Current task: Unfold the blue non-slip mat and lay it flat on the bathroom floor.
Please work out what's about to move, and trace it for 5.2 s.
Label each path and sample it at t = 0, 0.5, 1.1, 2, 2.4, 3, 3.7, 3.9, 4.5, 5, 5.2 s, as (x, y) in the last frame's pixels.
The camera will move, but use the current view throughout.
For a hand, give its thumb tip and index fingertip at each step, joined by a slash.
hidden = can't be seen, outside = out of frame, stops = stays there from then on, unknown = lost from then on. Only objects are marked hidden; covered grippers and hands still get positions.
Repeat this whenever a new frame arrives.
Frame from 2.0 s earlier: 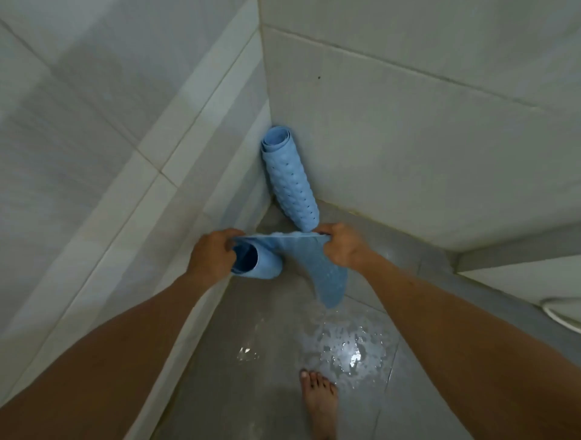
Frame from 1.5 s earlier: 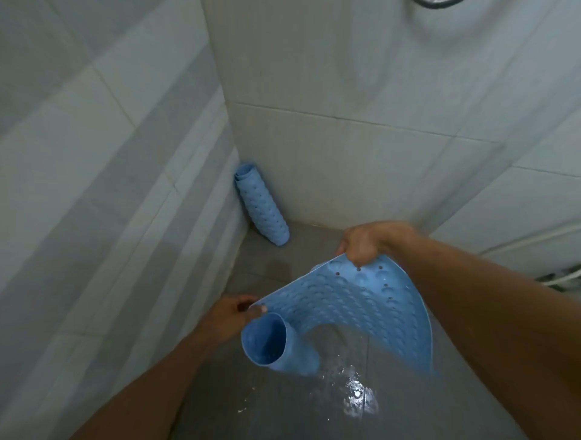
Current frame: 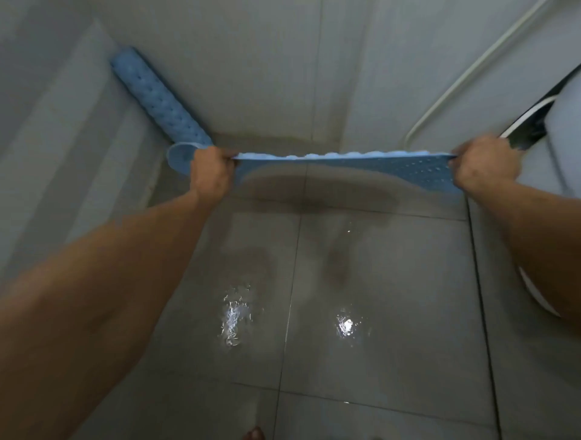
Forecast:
blue non-slip mat: (322, 161) (320, 238) stops
left hand: (233, 160)/(236, 155) (257, 278)/(258, 269) (256, 278)/(257, 268) (261, 243)/(254, 223) (264, 237)/(254, 221) (265, 236)/(256, 219) (270, 202)/(260, 186) (269, 203)/(260, 188) (270, 202)/(260, 188) (271, 202)/(261, 187) (287, 201)/(276, 186)
right hand: (460, 162)/(464, 162) (382, 296)/(383, 291) (388, 291)/(394, 281) (305, 255)/(312, 238) (289, 254)/(296, 238) (280, 201)/(288, 188) (285, 199)/(296, 188) (285, 201)/(296, 190) (285, 200)/(295, 190) (287, 200)/(293, 189) (312, 205)/(314, 194)

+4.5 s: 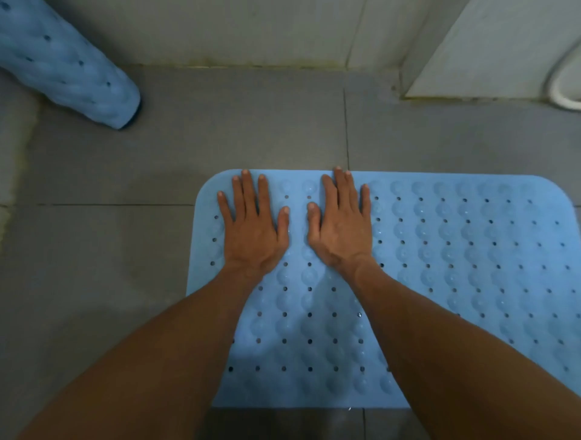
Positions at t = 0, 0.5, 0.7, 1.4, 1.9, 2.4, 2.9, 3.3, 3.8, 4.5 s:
left hand: (282, 211)/(256, 180) (284, 211)/(257, 179) (321, 205)/(293, 174) (469, 204)/(441, 170) (464, 203)/(439, 170) (470, 203)/(441, 176) (376, 289)/(347, 257) (371, 297)/(340, 260) (374, 296)/(342, 259) (388, 323)/(353, 272)
right hand: (315, 203)/(331, 176) (322, 202)/(328, 177) (383, 212)/(379, 185) (493, 198)/(500, 172) (491, 197)/(501, 178) (493, 200)/(501, 179) (445, 281)/(452, 252) (405, 295)/(423, 267) (395, 295)/(413, 266) (449, 311)/(448, 272)

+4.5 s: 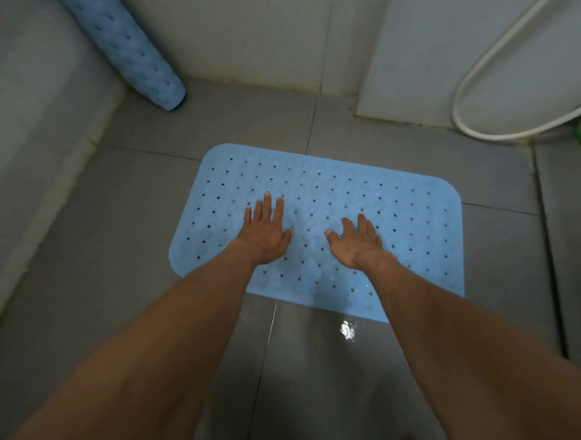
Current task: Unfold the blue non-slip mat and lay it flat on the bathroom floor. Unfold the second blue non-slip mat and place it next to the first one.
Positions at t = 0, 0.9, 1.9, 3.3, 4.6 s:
blue non-slip mat: (127, 47) (127, 47) (155, 70) (298, 36) (248, 350)

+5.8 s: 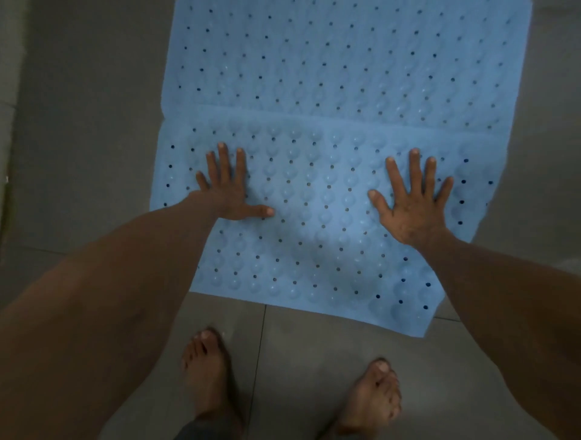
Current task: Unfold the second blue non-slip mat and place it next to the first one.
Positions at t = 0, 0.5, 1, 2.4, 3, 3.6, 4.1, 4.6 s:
blue non-slip mat: (322, 213) (316, 211) (316, 219) (305, 220) (318, 254) stops
left hand: (276, 211)/(240, 150) (273, 212)/(240, 149) (273, 212)/(240, 149) (263, 188)/(236, 152) (260, 224)/(236, 187) (259, 223)/(236, 186) (254, 217)/(236, 185) (242, 172)/(224, 151)
right hand: (373, 196)/(391, 162) (378, 193)/(395, 159) (382, 193)/(397, 161) (399, 207)/(427, 182) (383, 252)/(412, 224) (377, 238)/(405, 210) (353, 225)/(387, 199) (295, 184)/(322, 163)

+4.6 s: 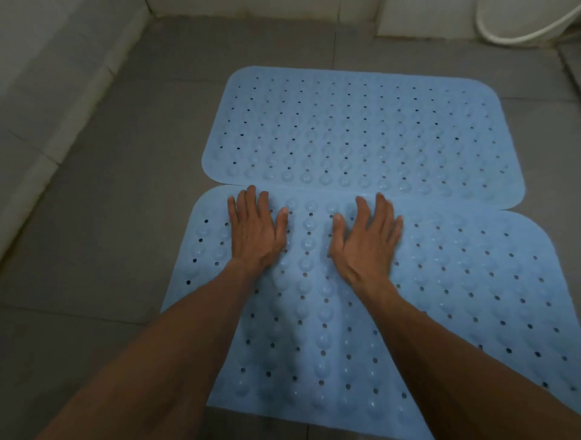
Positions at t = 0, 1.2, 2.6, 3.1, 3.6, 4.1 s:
left hand: (283, 210)/(263, 195) (286, 213)/(265, 190) (432, 222)/(404, 193) (440, 225)/(407, 202) (344, 291)/(322, 261) (341, 303)/(317, 271)
right hand: (340, 218)/(362, 200) (315, 210)/(332, 195) (465, 225)/(475, 213) (464, 230)/(472, 215) (434, 260)/(451, 238) (378, 302)/(389, 278)

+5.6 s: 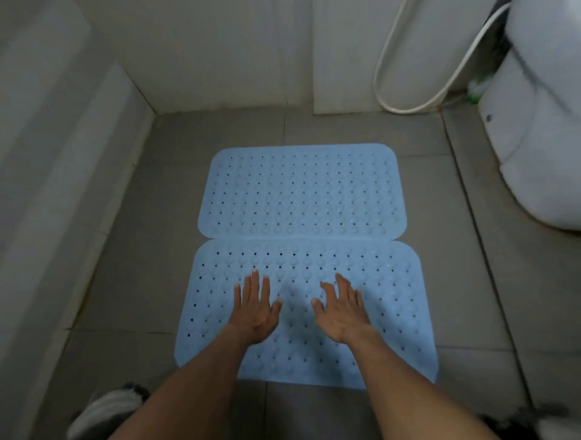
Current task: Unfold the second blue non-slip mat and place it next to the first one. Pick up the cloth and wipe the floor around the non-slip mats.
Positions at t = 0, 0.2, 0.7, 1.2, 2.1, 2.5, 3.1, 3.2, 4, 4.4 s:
left hand: (283, 293)/(263, 274) (288, 275)/(259, 254) unknown
right hand: (317, 296)/(325, 280) (347, 282)/(352, 265) outside unknown

